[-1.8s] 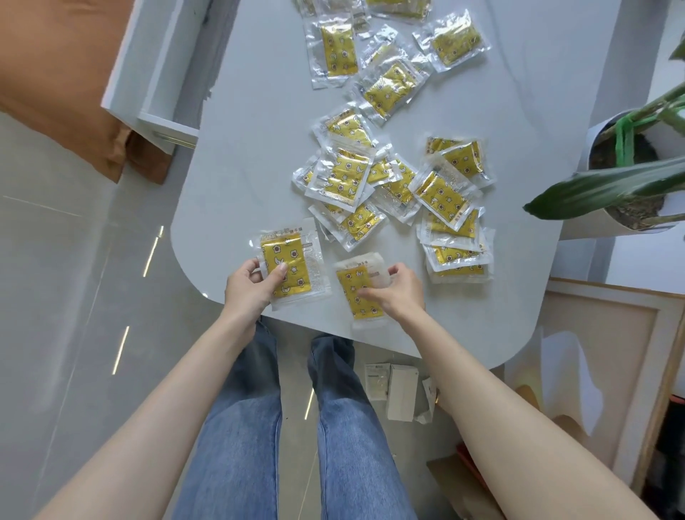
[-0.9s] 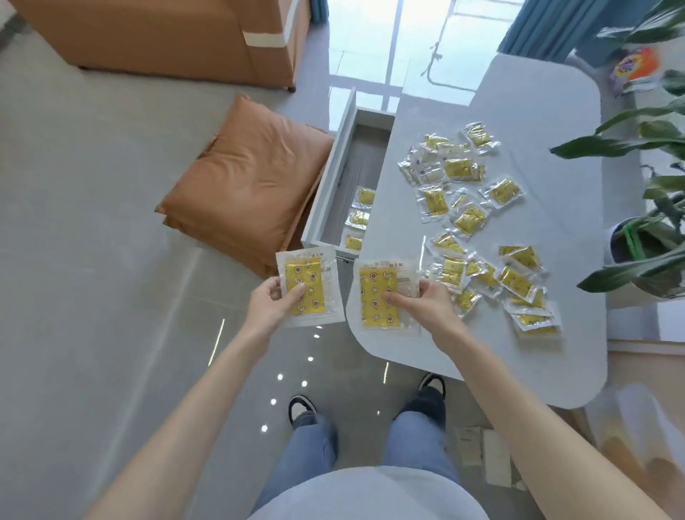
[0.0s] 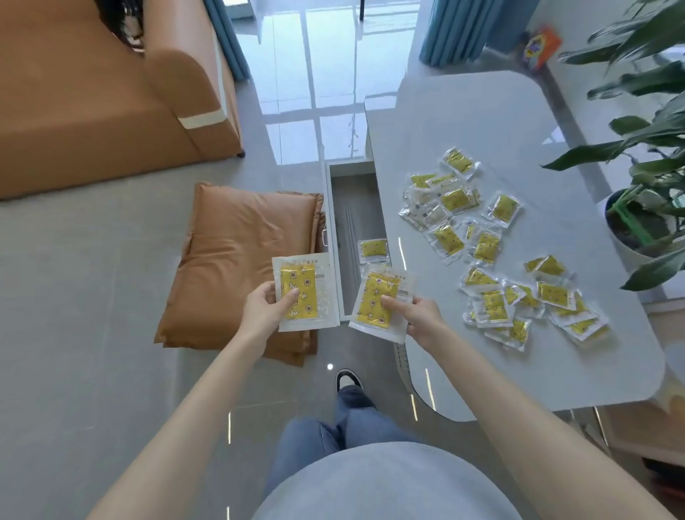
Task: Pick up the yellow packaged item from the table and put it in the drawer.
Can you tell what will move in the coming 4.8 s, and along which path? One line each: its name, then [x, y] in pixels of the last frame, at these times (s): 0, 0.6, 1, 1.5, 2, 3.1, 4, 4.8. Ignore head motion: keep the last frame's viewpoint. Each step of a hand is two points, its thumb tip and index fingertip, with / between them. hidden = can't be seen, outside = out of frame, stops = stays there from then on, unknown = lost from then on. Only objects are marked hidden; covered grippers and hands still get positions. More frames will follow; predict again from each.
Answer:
yellow packet in clear wrapper: [303, 292] [278, 215] [310, 172] [372, 133] [377, 141] [358, 226] [378, 241] [390, 235]
yellow packet in clear wrapper: [380, 301] [347, 266] [356, 250] [389, 205] [385, 212] [363, 258] [379, 259] [386, 255]
left hand: [298, 288]/[293, 286] [254, 193]/[254, 191] [291, 143]/[291, 145] [377, 92]/[374, 95] [386, 107]/[384, 105] [365, 204]/[364, 205] [372, 222]/[379, 216] [372, 216]/[380, 216]
right hand: [380, 303]/[384, 300] [332, 257]/[339, 257] [343, 236]/[350, 238] [389, 183]/[394, 190] [387, 191]/[388, 195] [368, 238]/[370, 257] [377, 246]/[387, 261] [374, 234]/[372, 235]

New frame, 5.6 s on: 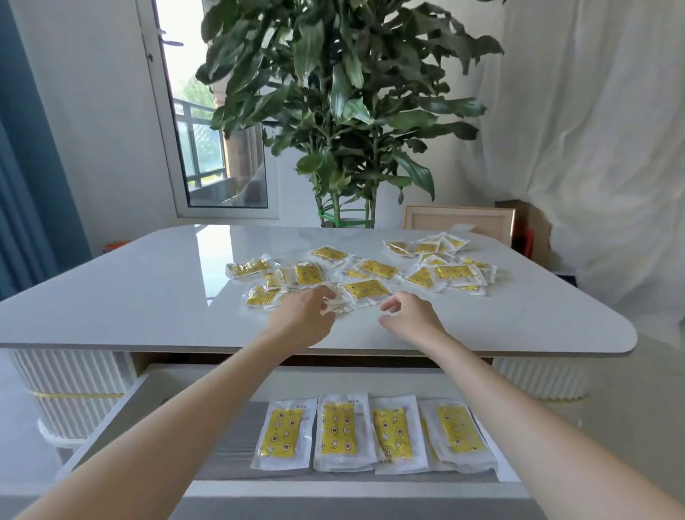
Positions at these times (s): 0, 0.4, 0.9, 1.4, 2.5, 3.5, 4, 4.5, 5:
yellow packet in clear wrapper: [366, 289] [366, 289] [378, 288] [370, 289] [359, 283] [343, 273] [344, 275] [272, 323] [228, 419]
small stack of yellow packets: [455, 272] [455, 272] [455, 272] [432, 286] [423, 316] [417, 310] [408, 309] [359, 346] [308, 413]
left hand: [331, 307]/[335, 292] [375, 294]/[376, 274] [387, 292]/[384, 281] [384, 292]/[370, 275] [357, 272]/[351, 246] [340, 262]/[339, 258] [343, 264]/[340, 260] [261, 316]/[267, 315] [213, 415]/[217, 413]
right hand: [382, 316]/[381, 308] [424, 313]/[422, 298] [425, 286]/[426, 276] [422, 289]/[423, 306] [412, 293]/[441, 281] [400, 302]/[429, 285] [395, 301]/[425, 287] [345, 348]/[356, 347] [294, 422]/[307, 419]

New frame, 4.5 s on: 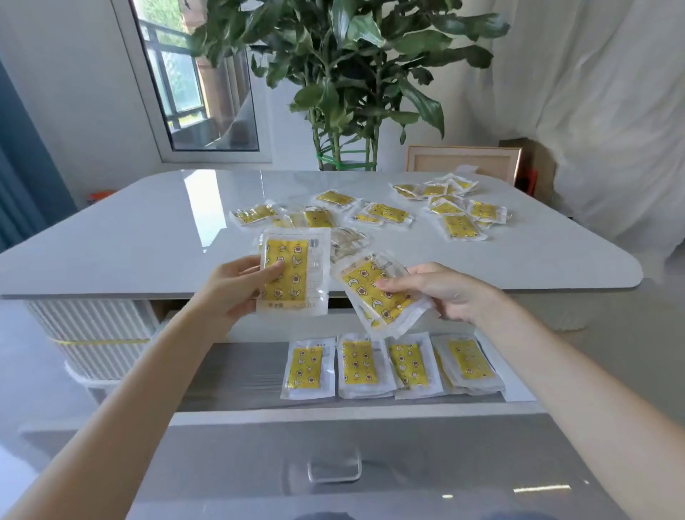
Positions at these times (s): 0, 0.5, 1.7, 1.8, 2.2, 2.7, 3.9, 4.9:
yellow packet in clear wrapper: [290, 271] [258, 358] [265, 379] [264, 380] [268, 383] [265, 378] hidden hidden
small stack of yellow packets: [378, 291] [327, 355] [313, 371] [312, 371] [312, 369] [311, 368] hidden hidden
small stack of yellow packets: [460, 226] [460, 226] [460, 226] [460, 226] [460, 226] [460, 226] [450, 227] [433, 243]
left hand: [283, 264]/[287, 263] [240, 360]/[242, 358] [269, 382]/[273, 336] [269, 393]/[282, 339] [261, 411]/[287, 347] [272, 387]/[281, 340] [388, 218]/[388, 200] [396, 220]/[390, 199]
right hand: [373, 293]/[376, 292] [319, 363]/[328, 360] [312, 382]/[312, 340] [317, 400]/[296, 357] [308, 401]/[293, 348] [309, 388]/[301, 355] [442, 227]/[448, 216] [434, 218]/[453, 203]

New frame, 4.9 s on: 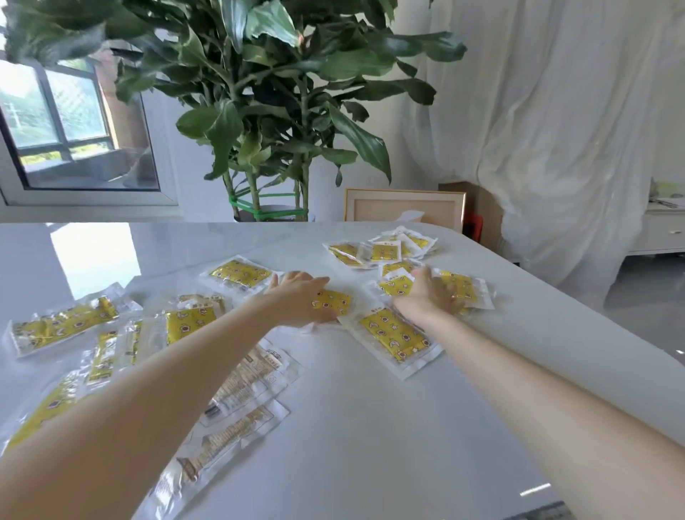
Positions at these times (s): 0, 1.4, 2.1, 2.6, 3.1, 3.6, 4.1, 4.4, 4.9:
yellow packet in clear wrapper: [330, 302] [296, 282] [281, 294] [11, 506] outside outside outside outside outside
small stack of yellow packets: [393, 332] [396, 334] [392, 326] [327, 499] outside outside outside outside outside
left hand: [337, 311]/[327, 274] [299, 257]/[274, 247] [283, 265]/[263, 285] [4, 446]/[29, 441] outside outside outside outside outside
right hand: [394, 301]/[418, 275] [360, 337]/[389, 317] [375, 314]/[413, 296] [274, 470]/[299, 431] outside outside outside outside outside

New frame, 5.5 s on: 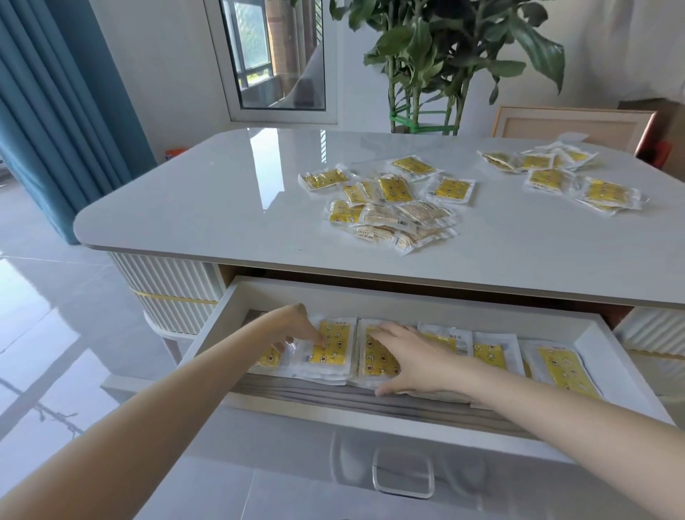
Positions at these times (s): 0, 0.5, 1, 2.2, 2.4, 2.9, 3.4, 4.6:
yellow packet in clear wrapper: [384, 217] [384, 217] [383, 219] [385, 172] [369, 196] [281, 317] [271, 338] [269, 339]
yellow packet in clear wrapper: [424, 212] [424, 212] [421, 218] [455, 159] [441, 187] [387, 311] [363, 347] [330, 344]
left hand: [326, 337]/[303, 315] [354, 271]/[360, 269] [384, 229]/[379, 195] [376, 139]/[372, 146] [357, 162]/[355, 169] [287, 299]/[285, 314] [256, 316]/[257, 304] [258, 353]/[281, 327]
right hand: [372, 388]/[367, 325] [426, 277]/[415, 269] [438, 228]/[427, 204] [493, 132]/[502, 159] [477, 165]/[485, 197] [397, 291]/[393, 298] [377, 331]/[370, 338] [314, 322]/[312, 312]

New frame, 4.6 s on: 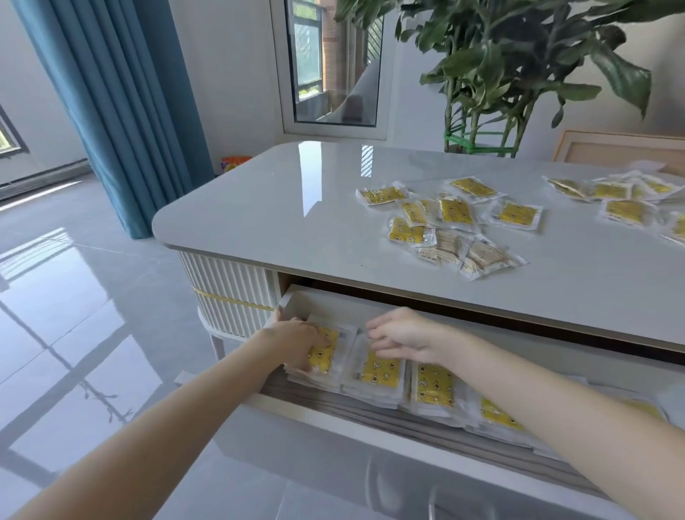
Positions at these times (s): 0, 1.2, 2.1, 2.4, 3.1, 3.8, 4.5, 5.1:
yellow packet in clear wrapper: [408, 232] [413, 235] [406, 236] [414, 241] [430, 254] [422, 251] [443, 276] [451, 280]
yellow packet in clear wrapper: [442, 248] [442, 248] [412, 266] [434, 268] [464, 275] [464, 275] [451, 286] [455, 288]
small stack of yellow packets: [487, 258] [482, 257] [478, 285] [499, 286] [568, 279] [568, 284] [572, 273] [574, 275]
left hand: [311, 365]/[333, 341] [422, 247]/[429, 227] [426, 299]/[421, 238] [460, 290]/[431, 247] [450, 264]/[419, 227] [447, 237]/[412, 226] [484, 271]/[461, 256] [476, 261]/[445, 255]
right hand: [371, 340]/[367, 329] [479, 279]/[452, 242] [485, 308]/[460, 258] [516, 296]/[488, 269] [575, 241]/[602, 252] [528, 281]/[583, 237] [532, 276]/[600, 234] [570, 262]/[588, 271]

